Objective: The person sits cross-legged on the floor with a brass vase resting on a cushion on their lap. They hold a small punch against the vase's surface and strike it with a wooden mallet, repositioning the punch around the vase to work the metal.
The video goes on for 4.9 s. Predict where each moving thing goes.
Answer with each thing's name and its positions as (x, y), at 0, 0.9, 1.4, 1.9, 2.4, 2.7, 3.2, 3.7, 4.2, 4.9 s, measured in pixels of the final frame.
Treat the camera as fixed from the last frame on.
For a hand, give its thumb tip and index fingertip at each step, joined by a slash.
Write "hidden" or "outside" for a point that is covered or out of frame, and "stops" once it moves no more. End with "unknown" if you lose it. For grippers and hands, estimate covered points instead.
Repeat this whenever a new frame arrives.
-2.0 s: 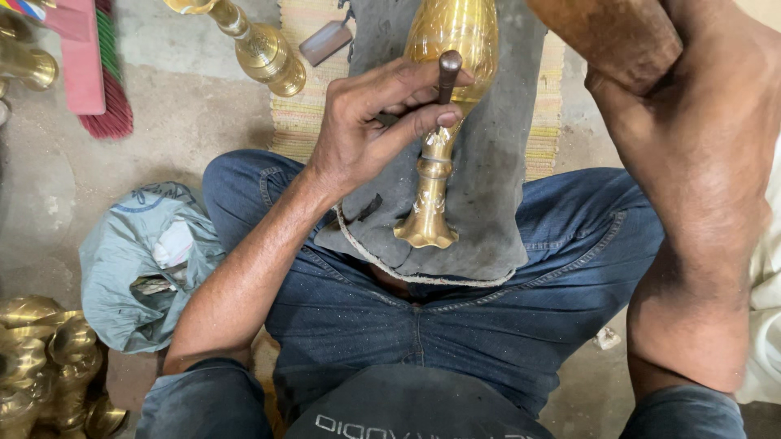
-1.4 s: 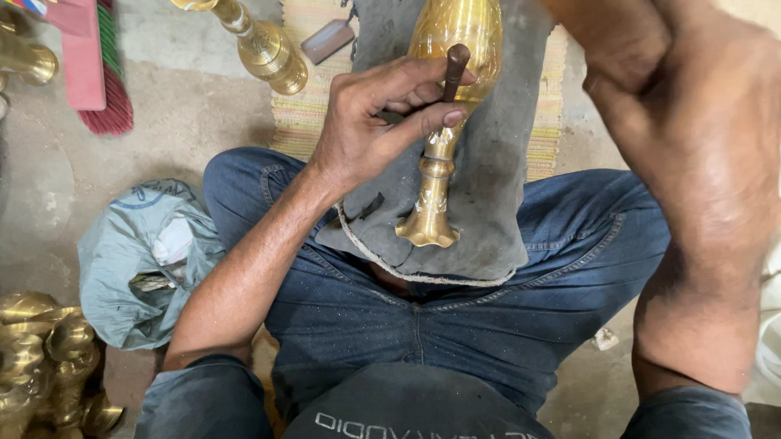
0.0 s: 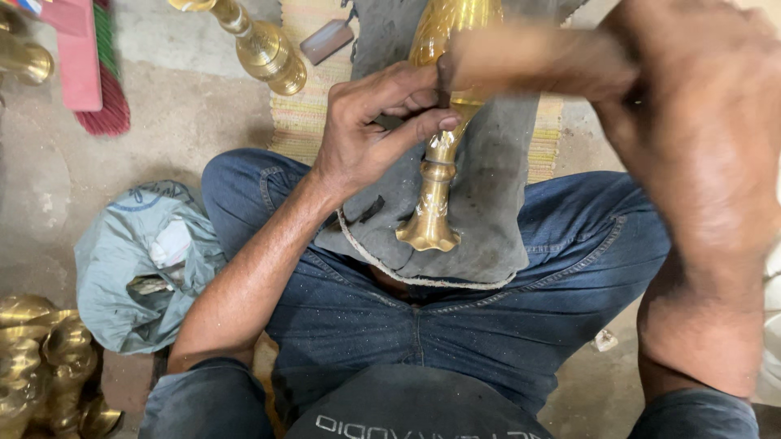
engraved brass vase: (449, 102) (449, 102) (449, 102) (449, 102) (449, 102) (449, 102) (446, 112) (444, 108) (439, 99) (433, 94)
small metal punch: (444, 90) (448, 85) (445, 77) (448, 75) (447, 92) (403, 84) (334, 75) (328, 78) (323, 77) (385, 96)
wooden mallet: (555, 61) (550, 48) (602, 26) (588, 26) (552, 57) (534, 30) (503, 28) (489, 28) (501, 17) (494, 18)
left hand: (450, 118)/(453, 73) (452, 114)/(456, 71) (452, 114)/(459, 72) (453, 117)/(455, 76) (451, 119)/(455, 72) (413, 98)/(406, 82) (354, 80)/(340, 66) (349, 82)/(333, 65) (344, 68)/(325, 45) (399, 111)/(380, 83)
right hand: (606, 74)/(623, 21) (597, 69)/(617, 49) (614, 67)/(637, 28) (606, 76)/(618, 34) (594, 76)/(626, 60) (545, 65)/(593, 17) (471, 122)/outside (463, 130)/outside (462, 106)/outside (453, 89)/outside

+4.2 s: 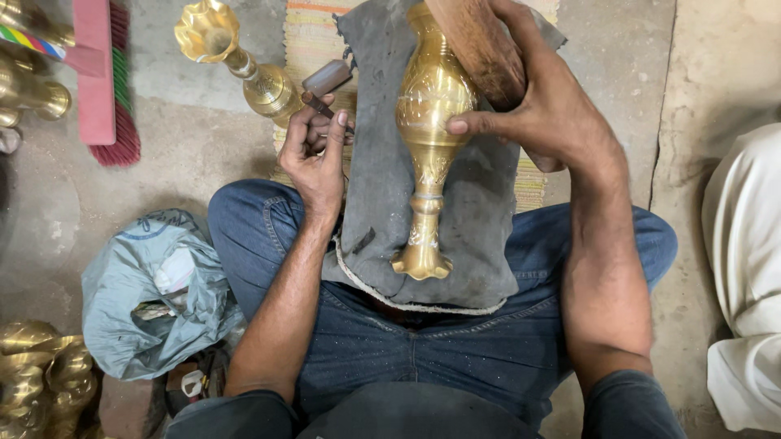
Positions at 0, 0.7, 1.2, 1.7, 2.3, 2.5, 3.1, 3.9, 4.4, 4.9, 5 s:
small metal punch: (323, 111) (382, 131) (378, 116) (414, 111) (450, 117) (453, 117) (457, 115) (472, 111) (468, 117) (476, 115) (469, 127)
wooden mallet: (488, 59) (482, 59) (481, 62) (477, 63) (531, 90) (544, 103) (546, 108) (592, 91) (553, 114) (595, 95) (553, 125)
left hand: (344, 102)/(326, 82) (395, 144)/(377, 119) (400, 135)/(383, 109) (428, 138)/(421, 95) (444, 150)/(449, 105) (444, 150)/(449, 106) (454, 145)/(458, 99) (462, 147)/(468, 97) (461, 149)/(469, 103) (463, 154)/(471, 108) (464, 156)/(469, 112)
right hand: (454, 138)/outside (446, 123)/outside (438, 117)/(467, 2) (436, 116)/(458, 5) (530, 128)/(558, 80) (561, 149)/(584, 97) (575, 123)/(605, 116) (573, 132)/(607, 124) (570, 140)/(598, 131) (587, 143)/(605, 130) (581, 146)/(607, 135)

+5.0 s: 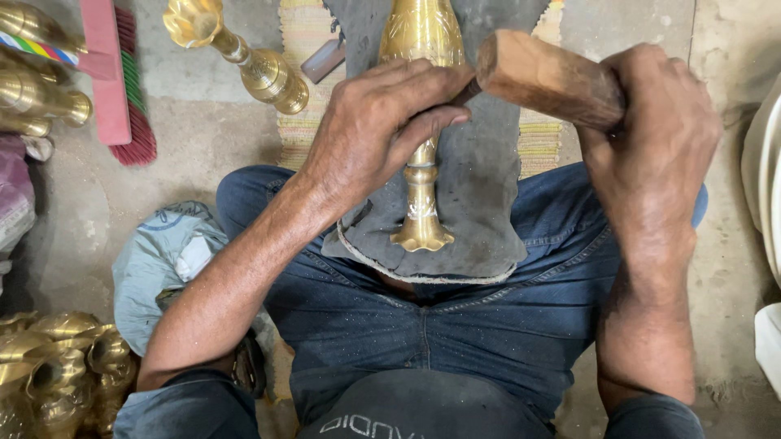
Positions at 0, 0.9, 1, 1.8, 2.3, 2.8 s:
small metal punch: (467, 91) (465, 83) (471, 77) (464, 81) (461, 82) (453, 103)
wooden mallet: (561, 83) (561, 77) (598, 56) (595, 51) (590, 58) (553, 90)
left hand: (464, 123)/(466, 75) (461, 119)/(466, 63) (462, 119)/(466, 65) (456, 122)/(459, 71) (452, 125)/(454, 74) (447, 134)/(452, 85)
right hand: (594, 104)/(621, 87) (583, 115)/(613, 91) (584, 113)/(611, 90) (591, 102)/(616, 83) (593, 96)/(617, 90) (596, 115)/(617, 97)

